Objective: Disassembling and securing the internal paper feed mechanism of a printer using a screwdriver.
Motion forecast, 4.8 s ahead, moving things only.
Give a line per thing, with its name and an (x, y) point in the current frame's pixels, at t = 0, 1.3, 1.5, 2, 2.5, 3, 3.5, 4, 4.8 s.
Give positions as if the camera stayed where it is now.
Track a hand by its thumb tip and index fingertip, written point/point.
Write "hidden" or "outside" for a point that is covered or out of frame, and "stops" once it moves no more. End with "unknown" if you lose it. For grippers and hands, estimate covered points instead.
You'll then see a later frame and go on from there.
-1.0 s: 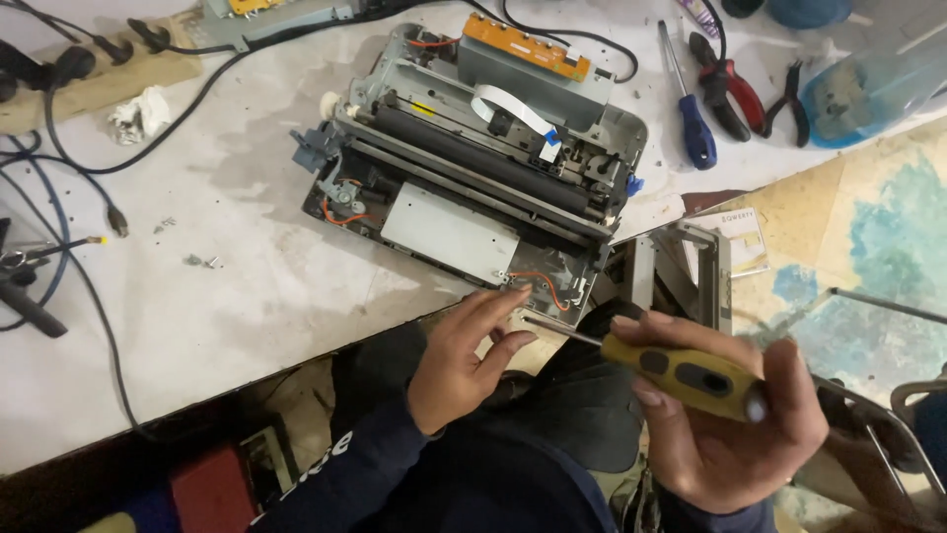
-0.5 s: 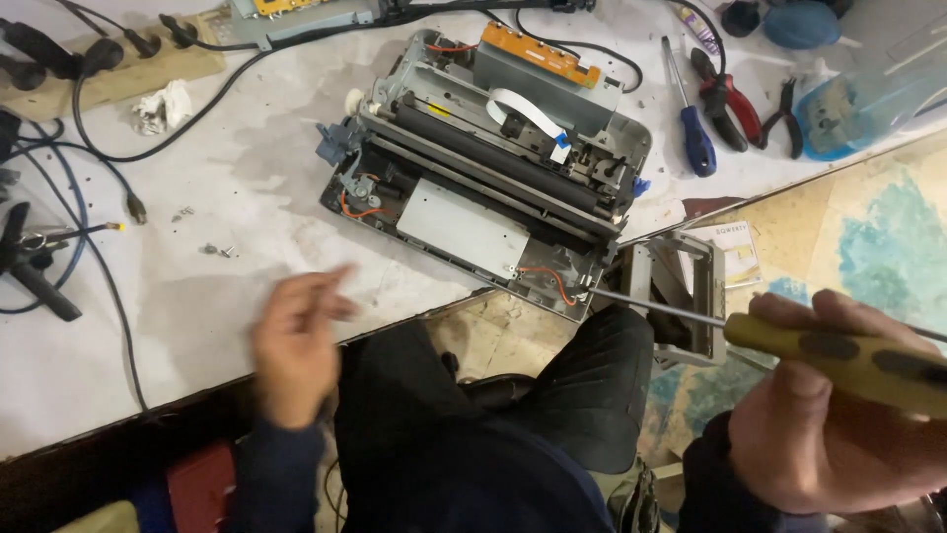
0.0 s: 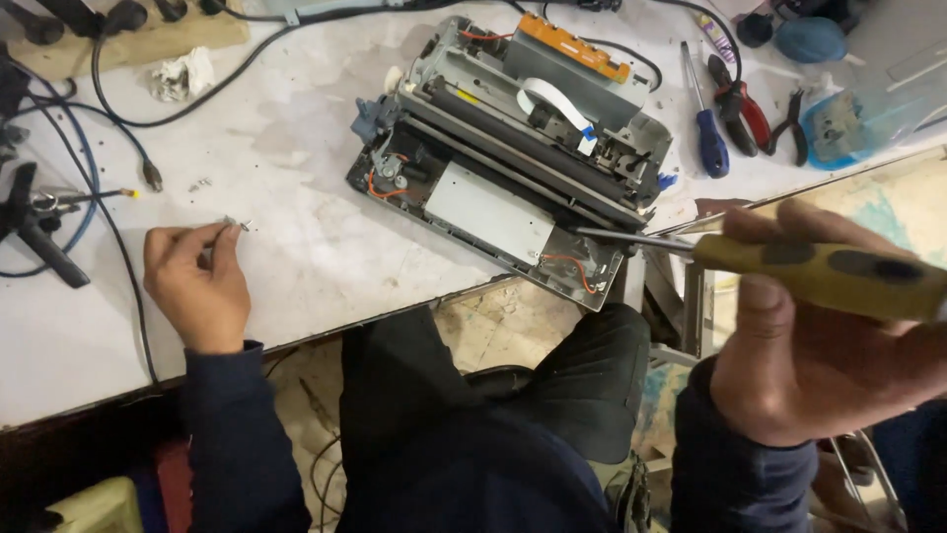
yellow and black screwdriver: (784, 262) (418, 148) (411, 149) (395, 148) (395, 153) (402, 150) (400, 156) (409, 185) (416, 168)
left hand: (232, 225)/(226, 224) (174, 228)/(175, 279) (190, 243)/(182, 277) (187, 233)/(164, 243) (337, 226)/(292, 159) (450, 179)/(405, 151) (456, 181)/(411, 155) (381, 179)/(394, 194) (391, 156)/(378, 191)
right hand: (762, 269)/(938, 258) (414, 162)/(429, 77) (413, 160)/(422, 75) (380, 162)/(399, 87) (415, 126)/(390, 76) (412, 130)/(388, 64) (401, 135)/(394, 65) (408, 147)/(402, 85) (449, 141)/(402, 85)

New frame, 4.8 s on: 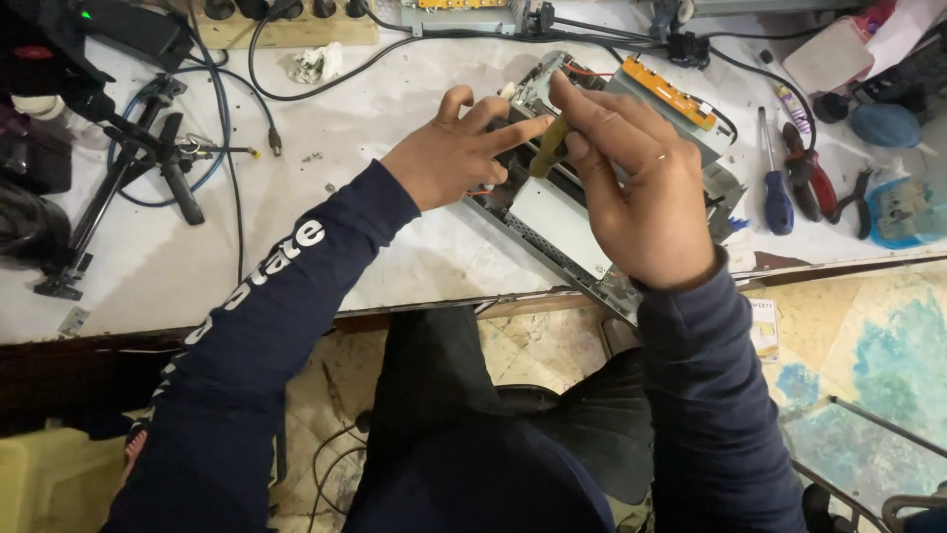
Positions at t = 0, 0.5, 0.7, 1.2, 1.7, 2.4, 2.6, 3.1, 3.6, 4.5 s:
yellow and black screwdriver: (547, 151) (548, 154) (551, 153) (542, 151) (531, 148) (545, 135) (550, 150) (619, 151) (693, 209) (771, 270)
left hand: (484, 154)/(469, 182) (481, 170)/(467, 186) (483, 162)/(468, 185) (522, 208)/(544, 164) (530, 188)/(517, 186) (535, 183)/(515, 192) (534, 196)/(509, 198) (500, 205)/(497, 206) (499, 198)/(493, 204) (341, 208)/(341, 199)
right hand: (580, 134)/(558, 80) (570, 130)/(569, 75) (579, 132)/(568, 76) (525, 163)/(552, 85) (507, 169)/(545, 76) (517, 164)/(555, 66) (512, 151)/(551, 73) (595, 135)/(666, 83) unknown

